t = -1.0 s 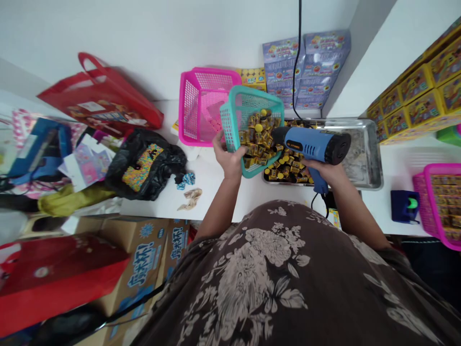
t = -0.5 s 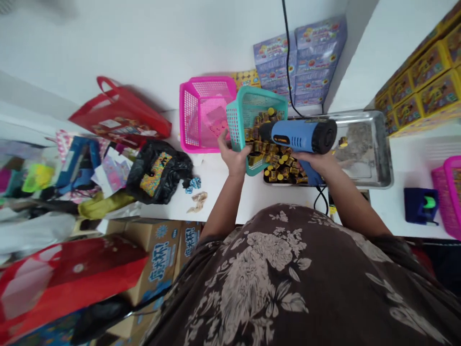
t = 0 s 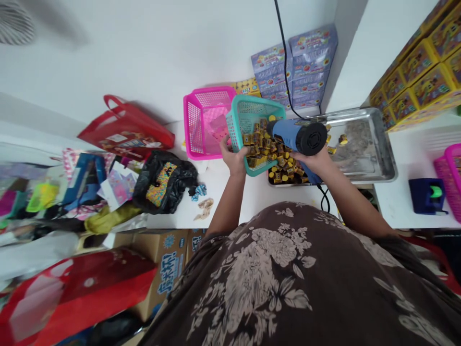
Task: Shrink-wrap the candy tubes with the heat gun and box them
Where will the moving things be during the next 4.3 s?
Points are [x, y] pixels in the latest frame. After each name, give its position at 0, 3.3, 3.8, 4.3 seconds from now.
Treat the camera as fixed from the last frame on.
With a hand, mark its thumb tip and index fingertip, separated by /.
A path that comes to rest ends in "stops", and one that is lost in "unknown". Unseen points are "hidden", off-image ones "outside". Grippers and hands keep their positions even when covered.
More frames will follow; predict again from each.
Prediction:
teal plastic basket: [256, 132] [256, 122] [256, 128] [259, 125]
pile of yellow-capped candy tubes: [264, 145] [283, 141] [286, 148] [286, 152]
left hand: [246, 144]/[228, 135] [258, 143]/[235, 128] [253, 152]/[228, 136] [260, 151]/[233, 134]

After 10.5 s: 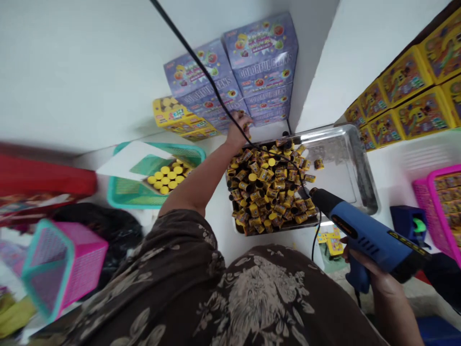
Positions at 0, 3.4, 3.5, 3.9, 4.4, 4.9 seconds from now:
blue heat gun: [371, 238] [312, 236] [313, 237] [311, 254] [313, 258] [268, 247]
left hand: [250, 130]/[251, 127] [263, 186]/[256, 174] [270, 193]/[266, 180] [260, 214]/[246, 199] [250, 218]/[239, 204] [237, 234]/[229, 222]
right hand: [348, 247]/[347, 245] [297, 258]/[312, 251] [296, 262]/[311, 251] [299, 279]/[316, 268] [299, 281]/[319, 269] [261, 273]/[277, 259]

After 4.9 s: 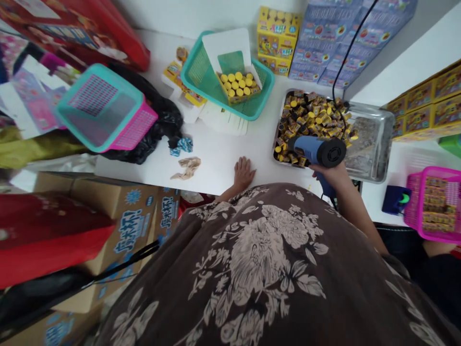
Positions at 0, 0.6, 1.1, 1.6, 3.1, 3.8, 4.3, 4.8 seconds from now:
blue heat gun: [317, 151] [357, 160] [352, 99] [330, 79] hidden [337, 100] [326, 120] [362, 159]
left hand: [254, 170]/[248, 160] [252, 167]/[247, 158] [253, 155]/[247, 148] [253, 156]/[247, 148] [254, 156]/[248, 147] [251, 157]/[248, 147] [251, 156]/[247, 147] [275, 156]/[274, 146]
right hand: [303, 168]/[314, 167] [342, 172]/[355, 169] [337, 122]/[345, 113] [315, 97]/[322, 95] unknown

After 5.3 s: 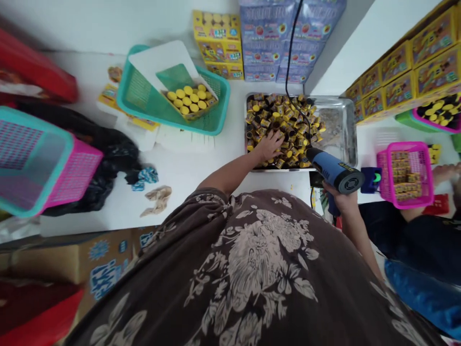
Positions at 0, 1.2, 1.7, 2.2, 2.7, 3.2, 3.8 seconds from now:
blue heat gun: [333, 171] [317, 156] [320, 154] [323, 154] [319, 150] [329, 158] [322, 160]
left hand: [280, 153]/[283, 140] [260, 151]/[262, 149] [276, 123]/[272, 116] [285, 125]/[279, 113] [274, 138]/[274, 139] [279, 116]/[267, 106] [277, 157]/[276, 136]
right hand: [320, 184]/[330, 182] [304, 170]/[314, 168] [307, 170]/[316, 167] [310, 166]/[317, 167] [306, 163]/[314, 165] [315, 168]/[322, 172] [309, 173]/[318, 168]

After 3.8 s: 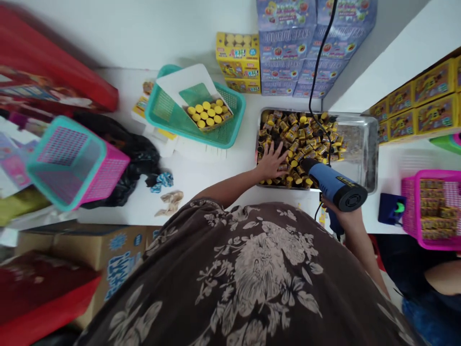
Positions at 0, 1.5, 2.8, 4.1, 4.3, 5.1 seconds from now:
blue heat gun: [334, 185] [393, 209] outside [358, 219] [360, 219] [342, 205]
left hand: [288, 173]/[288, 150] [321, 168]/[326, 161] [327, 194]/[327, 194] [318, 156]/[324, 151] [312, 159]/[318, 155] [297, 155]/[302, 150]
right hand: [318, 199]/[329, 192] [366, 215]/[373, 215] [439, 236]/[439, 231] [337, 218]/[339, 220] [339, 220]/[341, 221] [323, 216]/[328, 213]

